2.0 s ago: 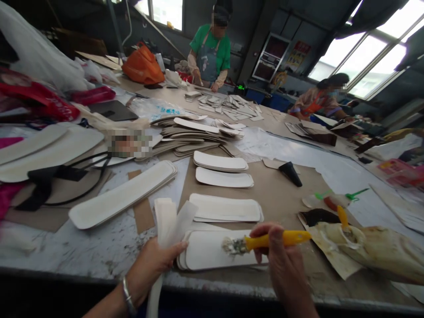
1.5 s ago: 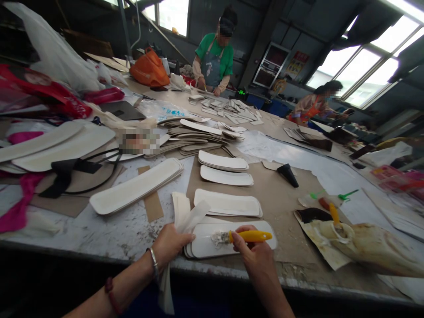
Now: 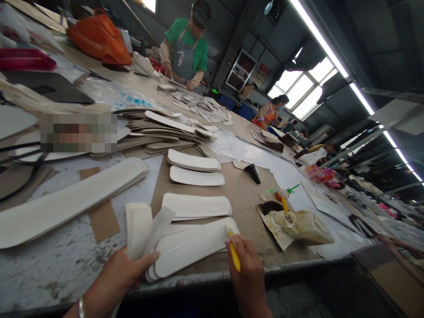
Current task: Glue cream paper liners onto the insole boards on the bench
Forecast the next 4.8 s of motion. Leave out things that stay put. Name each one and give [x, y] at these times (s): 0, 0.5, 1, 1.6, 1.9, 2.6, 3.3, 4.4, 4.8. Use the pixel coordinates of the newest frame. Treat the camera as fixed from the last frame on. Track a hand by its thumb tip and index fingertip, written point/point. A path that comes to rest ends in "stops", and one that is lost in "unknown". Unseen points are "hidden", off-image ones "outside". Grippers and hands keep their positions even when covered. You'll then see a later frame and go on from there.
yellow-handled glue brush: [233, 251] [229, 249] [248, 240] [201, 238] [202, 251] [194, 241] [184, 233] [229, 230] [232, 225]
bundle of cream paper liners: [140, 237] [140, 236] [140, 234] [122, 246] [135, 262] [137, 236] [140, 231] stops
cream paper liner: hidden hidden hidden [151, 227] [184, 245] [209, 267] [207, 256] [195, 245] [195, 245]
left hand: [162, 250]/[148, 265] [160, 250]/[148, 263] [159, 248]/[145, 264] [157, 249]/[155, 235] [163, 282]/[160, 286] [155, 259]/[150, 261] [159, 251]/[149, 257] [162, 250]/[144, 266] [158, 250]/[138, 272]
right hand: [226, 250]/[223, 243] [217, 246]/[216, 245] [239, 234]/[240, 235] [186, 238]/[185, 240] [191, 237]/[188, 241] [184, 255]/[196, 257] [182, 243]/[187, 245] [227, 235]/[230, 237] [232, 230]/[235, 233]

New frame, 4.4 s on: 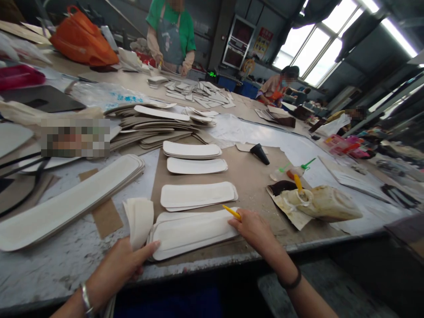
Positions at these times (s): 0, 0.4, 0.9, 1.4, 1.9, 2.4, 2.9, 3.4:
yellow-handled glue brush: [235, 215] [237, 210] [244, 219] [248, 221] [242, 228] [254, 228] [256, 238] [252, 214]
bundle of cream paper liners: [139, 225] [140, 225] [138, 226] [135, 229] [133, 229] [130, 230] [102, 249] [119, 220]
white insole board: [197, 235] [198, 235] [198, 234] [202, 233] [200, 233] [204, 231] [195, 234] [193, 217]
cream paper liner: [197, 232] [196, 234] [198, 232] [202, 230] [201, 231] [205, 229] [197, 232] [194, 216]
left hand: [162, 241]/[146, 257] [160, 240]/[142, 262] [159, 241]/[145, 259] [155, 242]/[146, 254] [153, 244]/[149, 254] [149, 245]/[145, 250] [130, 249]/[115, 270] [143, 220]/[126, 242]
right hand: [232, 220]/[236, 221] [237, 214]/[242, 217] [247, 220]/[241, 215] [243, 218]/[241, 221] [250, 230]/[243, 218] [235, 218]/[244, 226] [239, 223]/[244, 230] [235, 205]/[241, 216]

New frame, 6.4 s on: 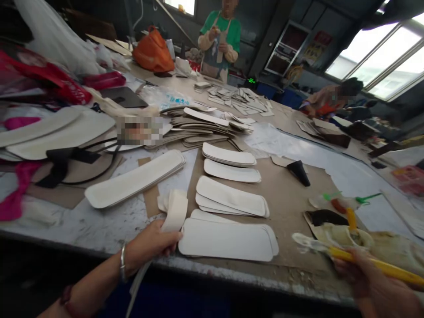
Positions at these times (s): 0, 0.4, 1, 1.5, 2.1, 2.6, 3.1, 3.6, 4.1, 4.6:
yellow-handled glue brush: [354, 259] [229, 240] [234, 243] [282, 251] [291, 260] [210, 250] [210, 256] [257, 257] [208, 229] [206, 232]
bundle of cream paper liners: [174, 213] [171, 216] [170, 216] [171, 218] [163, 218] [165, 238] [162, 244] [146, 235] [169, 219] [174, 217]
cream paper liner: hidden hidden hidden hidden hidden [190, 225] [194, 239] [236, 269] [240, 264] [225, 251]
left hand: [187, 233]/[178, 242] [182, 238]/[176, 246] [178, 240]/[174, 250] [182, 238]/[175, 254] [177, 230]/[165, 252] [186, 260]/[187, 264] [186, 260]/[189, 260] [173, 256]/[171, 246] [183, 242]/[179, 246] [188, 234]/[180, 241]
right hand: [329, 249]/[330, 249] [228, 231]/[226, 233] [229, 235]/[231, 236] [275, 245]/[275, 245] [275, 252]/[274, 245] [183, 245]/[192, 253] [196, 244]/[196, 258] [233, 243]/[235, 251] [202, 241]/[211, 245] [206, 240]/[211, 243]

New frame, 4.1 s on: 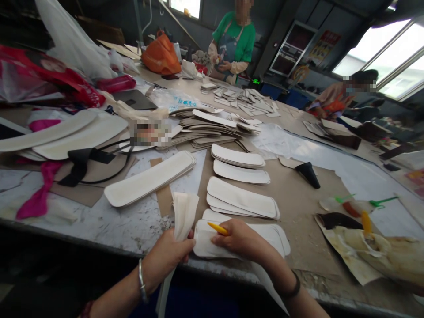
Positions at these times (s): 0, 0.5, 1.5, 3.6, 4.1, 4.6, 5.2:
yellow-handled glue brush: [221, 230] [218, 232] [271, 236] [308, 271] [308, 270] [302, 271] [301, 249]
bundle of cream paper liners: [184, 219] [188, 217] [189, 217] [175, 221] [176, 227] [182, 215] [188, 202]
white insole board: [238, 240] [238, 240] [241, 243] [238, 246] [238, 252] [229, 246] [236, 228]
cream paper liner: [255, 265] [238, 251] [232, 238] [237, 242] [238, 250] [228, 245] [235, 228]
left hand: [198, 242]/[194, 245] [202, 234]/[194, 241] [203, 232]/[193, 244] [193, 235]/[189, 238] [194, 239]/[189, 245] unknown
right hand: [215, 241]/[224, 246] [219, 241]/[223, 244] [269, 241]/[269, 242] [286, 251]/[288, 264] [286, 257]/[285, 269] [286, 254]/[287, 267] [283, 234]/[286, 248]

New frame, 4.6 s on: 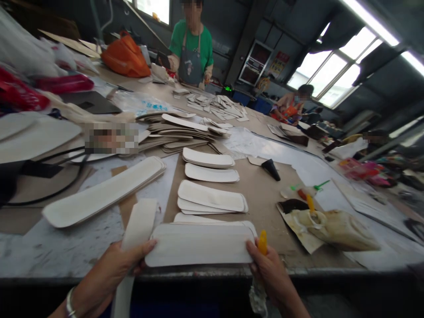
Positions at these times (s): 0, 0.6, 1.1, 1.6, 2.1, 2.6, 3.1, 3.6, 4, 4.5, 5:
yellow-handled glue brush: [262, 253] [262, 234] [269, 216] [269, 218] [205, 241] [220, 240] [264, 238] [209, 246] [196, 251] [198, 247] [246, 251]
bundle of cream paper liners: [148, 221] [155, 208] [156, 200] [154, 212] [154, 223] [154, 223] [156, 222] [148, 236] [151, 250] [147, 244] [138, 237]
white insole board: [200, 245] [205, 227] [214, 209] [213, 205] stops
cream paper liner: [200, 244] [205, 226] [214, 208] [213, 205] stops
white insole board: hidden [211, 230] [211, 230] [211, 230] [205, 241] [203, 242] [208, 239] [202, 255] stops
cream paper liner: hidden hidden hidden hidden hidden hidden hidden [164, 222] [172, 238] [172, 238] [227, 251]
right hand: [248, 240]/[252, 252] [247, 223]/[252, 236] [254, 207]/[259, 222] [260, 199]/[254, 210] [203, 230]/[204, 236] [214, 233]/[217, 239] [259, 230]/[259, 233] [204, 233]/[201, 247] [174, 244]/[181, 252] [177, 239]/[182, 250] [227, 237]/[228, 243]

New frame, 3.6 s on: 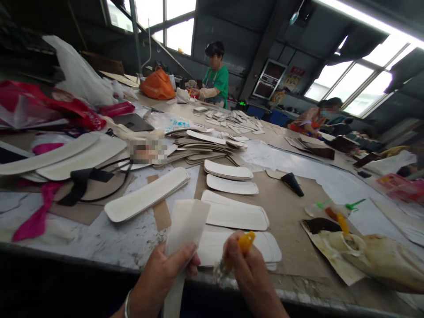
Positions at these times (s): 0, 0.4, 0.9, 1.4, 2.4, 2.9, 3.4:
yellow-handled glue brush: [237, 253] [224, 256] [226, 253] [273, 264] [212, 241] [254, 248] [265, 243]
bundle of cream paper liners: [184, 237] [186, 249] [182, 244] [171, 237] [183, 229] [187, 227] [188, 229]
white insole board: [235, 248] [235, 248] [235, 248] [235, 248] [235, 248] [248, 236] [251, 239]
cream paper liner: [195, 225] [202, 241] [202, 242] [252, 262] [229, 256] [229, 251] [229, 248]
left hand: [200, 242]/[197, 260] [208, 257]/[207, 268] [209, 252]/[206, 246] [193, 246]/[187, 249] [200, 241]/[188, 258] [202, 241]/[188, 250] [200, 244]/[187, 256]
right hand: [233, 239]/[228, 253] [205, 246]/[210, 257] [207, 243]/[210, 255] [252, 247]/[252, 255] [209, 245]/[214, 250] [245, 249]/[248, 255] [261, 244]/[265, 248]

